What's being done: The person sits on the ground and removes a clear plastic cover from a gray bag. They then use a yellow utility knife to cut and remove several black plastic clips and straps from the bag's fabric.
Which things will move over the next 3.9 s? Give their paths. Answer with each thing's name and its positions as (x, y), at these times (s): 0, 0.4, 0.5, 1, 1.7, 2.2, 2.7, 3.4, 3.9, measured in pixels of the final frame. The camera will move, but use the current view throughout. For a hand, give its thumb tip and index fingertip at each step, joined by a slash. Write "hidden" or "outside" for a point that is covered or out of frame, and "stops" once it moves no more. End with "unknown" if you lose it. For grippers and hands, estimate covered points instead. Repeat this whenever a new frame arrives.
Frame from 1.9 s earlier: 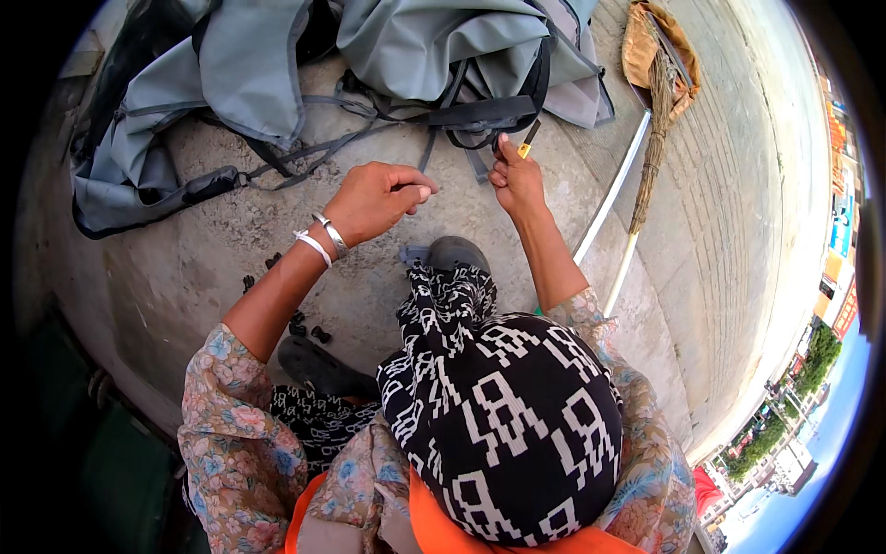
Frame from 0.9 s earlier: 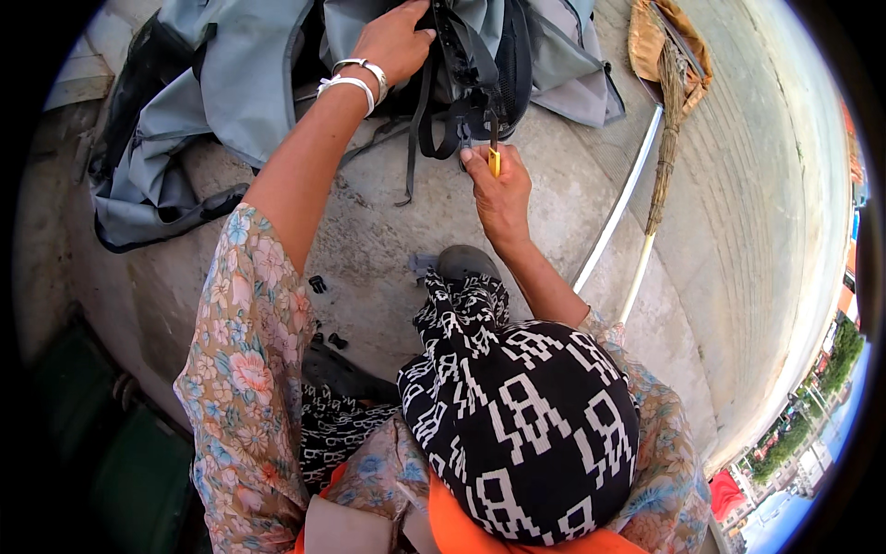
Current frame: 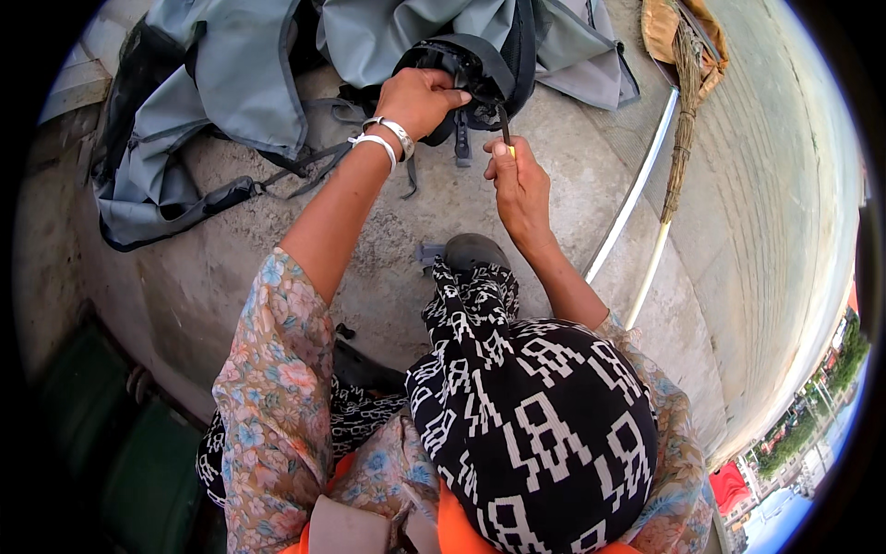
gray fabric bag: (339, 62) (336, 66) (332, 68) (329, 65) (330, 72) (319, 74) (319, 69) (307, 71) (306, 75)
yellow utility knife: (509, 147) (493, 145) (491, 148) (460, 150) (426, 181) (431, 174) (398, 219) (439, 116) (495, 132)
left hand: (465, 95)/(448, 94) (468, 132)/(458, 114) (461, 152)/(450, 136) (439, 129)/(444, 152) (397, 144)/(403, 168) (368, 146)/(373, 170) (328, 123)/(340, 153) (329, 112)/(316, 120) (437, 136)/(410, 132)
right hand: (493, 145)/(492, 153) (492, 153)/(482, 162) (491, 157)/(478, 164) (453, 156)/(447, 159) (424, 190)/(431, 191) (423, 185)/(425, 188) (403, 225)/(413, 225) (422, 121)/(425, 108) (467, 136)/(472, 125)

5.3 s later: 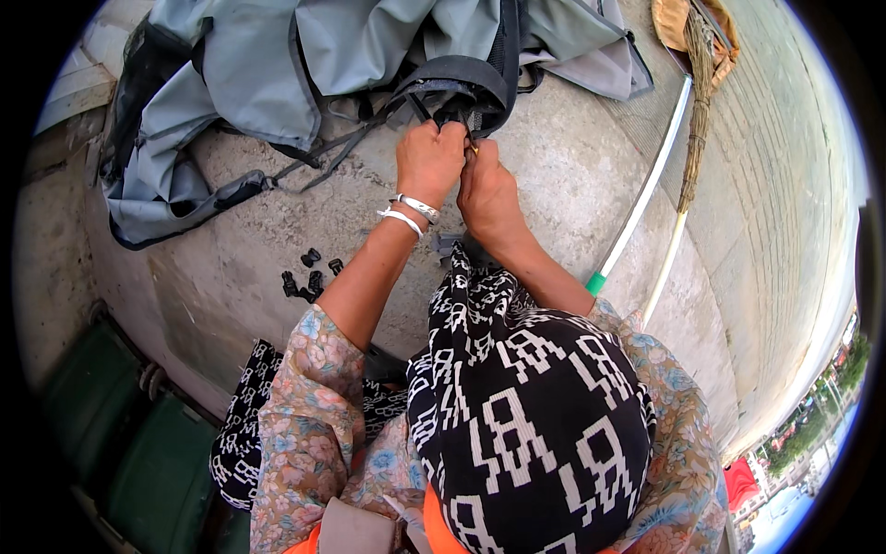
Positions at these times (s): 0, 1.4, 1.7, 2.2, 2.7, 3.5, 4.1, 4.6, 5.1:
gray fabric bag: (346, 66) (338, 64) (339, 63) (332, 74) (336, 73) (327, 74) (327, 74) (305, 60) (340, 34)
yellow utility knife: (472, 147) (454, 164) (497, 177) (473, 158) (502, 156) (481, 208) (419, 96) outside outside
black slotted plastic clip: hidden (429, 157) (376, 144) (443, 148) (483, 143) (448, 191) (317, 284) stops
left hand: (452, 126)/(450, 145) (425, 138)/(430, 155) (388, 123)/(389, 141) (423, 131)/(434, 169) (473, 133)/(455, 124) (382, 158)/(387, 152) (222, 230)/(227, 220) (208, 233)/(210, 222) (206, 231)/(205, 219)
right hand: (466, 161)/(473, 155) (455, 177)/(462, 173) (496, 188)/(502, 184) (442, 163)/(463, 165) (476, 157)/(477, 167) (455, 223)/(461, 220) (392, 108)/(384, 97) outside outside

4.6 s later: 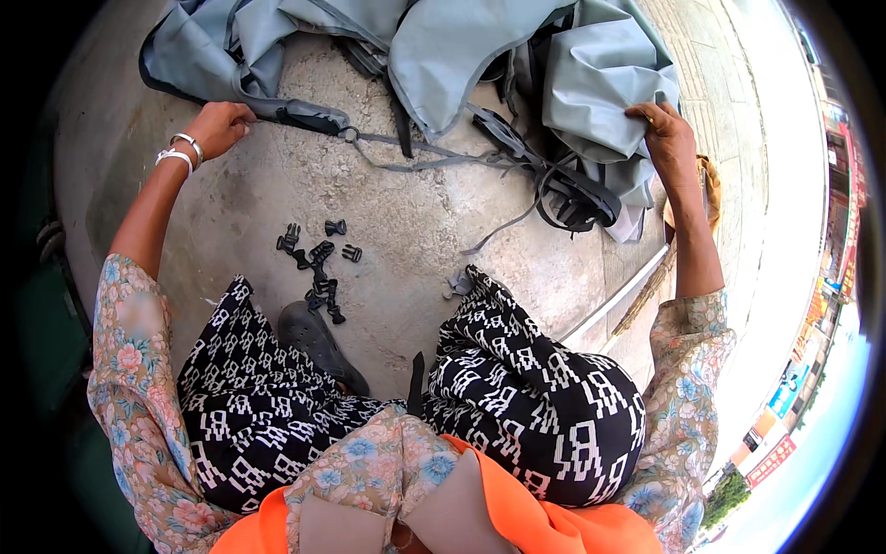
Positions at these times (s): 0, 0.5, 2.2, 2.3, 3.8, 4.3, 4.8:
gray fabric bag: (464, 62) (481, 60) (464, 38) (462, 37) (410, 32) (404, 31) (432, 16)
yellow utility knife: (651, 119) (708, 155) (407, 131) (407, 130) (282, 207) (268, 197) (320, 90)
black plastic hook: hidden hidden hidden hidden (261, 210) (244, 219) (328, 219)
left hand: (248, 123)/(255, 115) (244, 119)/(249, 107) (315, 93)/(317, 94) (304, 100)/(307, 100) (259, 210)/(257, 218) (242, 224)/(251, 226) (325, 224)/(334, 217)
right hand: (660, 129)/(641, 113) (711, 175)/(697, 157) (388, 129)/(396, 132) (385, 129)/(393, 133) (289, 218)/(293, 212) (266, 204)/(278, 200) (324, 104)/(333, 95)

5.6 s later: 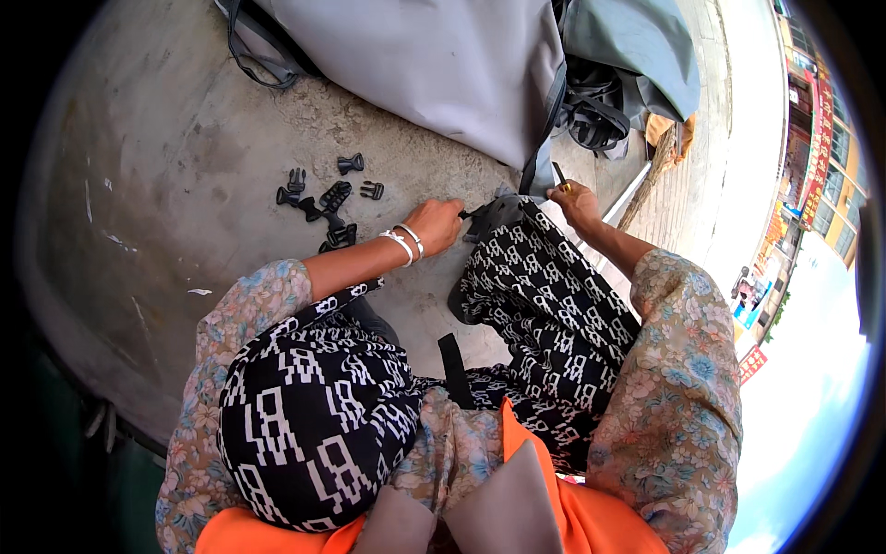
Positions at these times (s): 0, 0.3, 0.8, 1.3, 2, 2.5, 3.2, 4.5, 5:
gray fabric bag: (491, 62) (482, 66) (482, 66) (482, 66) outside outside (539, 20) (562, 36) (583, 23)
yellow utility knife: (563, 184) (510, 203) (473, 215) (457, 189) (414, 26) outside (682, 97) hidden (661, 75)
black plastic hook: (462, 215) (461, 209) hidden hidden (389, 266) stops
left hand: (456, 220)/(451, 215) (459, 209)/(450, 212) (460, 202)/(449, 209) (397, 205)/(383, 203) (320, 105)/(315, 101) (446, 134)/(441, 109) (466, 28)/(477, 9) (513, 43)/(516, 28) outside
right hand: (547, 190)/(555, 198) (513, 207)/(519, 217) (473, 228)/(481, 234) (460, 195)/(472, 196) (404, 39)/(422, 40) outside (664, 84)/(664, 88) (674, 94)/(667, 100) (656, 74)/(645, 56)

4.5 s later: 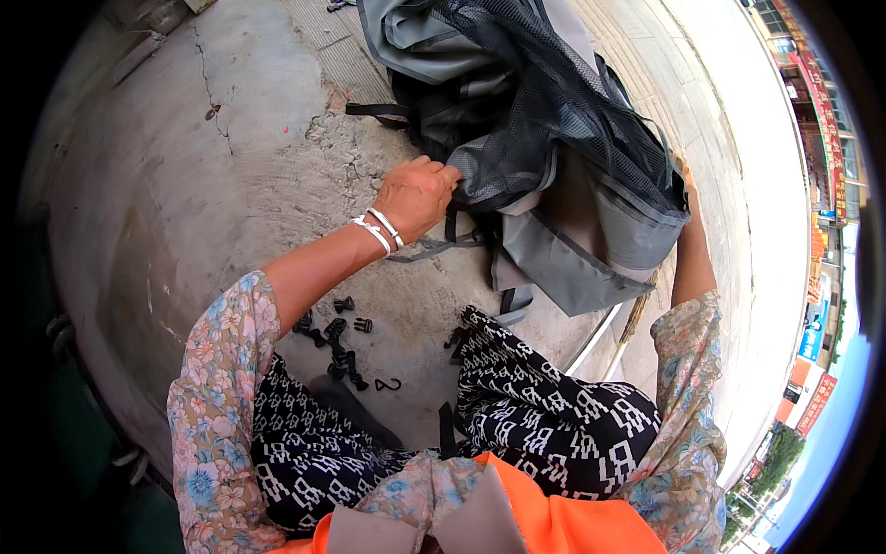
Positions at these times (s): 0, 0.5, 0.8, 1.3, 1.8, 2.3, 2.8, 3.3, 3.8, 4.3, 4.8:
gray fabric bag: (540, 145) (543, 132) (545, 132) (511, 132) (524, 151) (527, 147) (539, 166) (553, 167) (556, 171) (552, 180) (544, 164)
yellow utility knife: hidden (596, 171) (643, 103) (612, 99) (567, 160) (626, 166) (548, 186) (473, 228) (465, 238) (449, 240) (465, 245)
left hand: (452, 189)/(453, 173) (456, 67)/(458, 66) outside (543, 179)/(542, 164) (522, 164)/(519, 154) (519, 204)/(514, 164) (443, 230)/(443, 241) (443, 227)/(437, 233) (450, 237)/(450, 245) (441, 225)/(442, 238) (431, 195)/(432, 210)
right hand: (657, 169)/(654, 177) (588, 173)/(578, 157) (628, 99)/(625, 80) (608, 96)/(604, 83) (557, 156)/(554, 166) (607, 161)/(598, 175) (533, 189)/(546, 198) (472, 231)/(475, 234) (464, 243)/(468, 244) (447, 248)/(453, 247) (460, 251)/(464, 254)

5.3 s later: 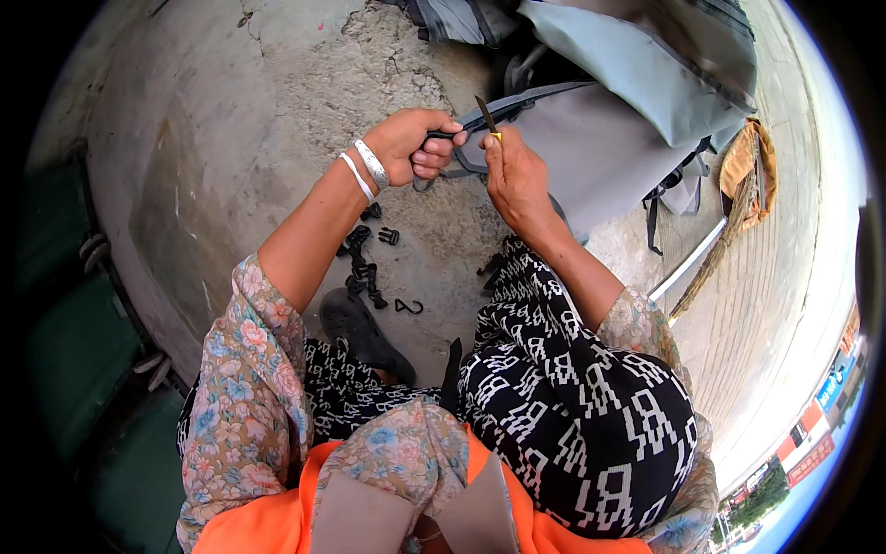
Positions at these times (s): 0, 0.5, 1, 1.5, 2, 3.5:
gray fabric bag: (623, 97) (620, 102) (603, 80) (594, 80) (609, 91) (614, 107)
yellow utility knife: (496, 134) (483, 159) (489, 140) (500, 150) (488, 147) (518, 167)
left hand: (456, 126)/(454, 139) (463, 123)/(459, 140) (453, 137)/(448, 156) (465, 140)/(473, 147) (456, 139)/(459, 151) (472, 151)/(458, 135)
right hand: (490, 142)/(495, 146) (475, 175)/(486, 177) (486, 145)/(491, 152) (493, 153)/(496, 164) (483, 151)/(487, 160) (514, 169)/(521, 181)

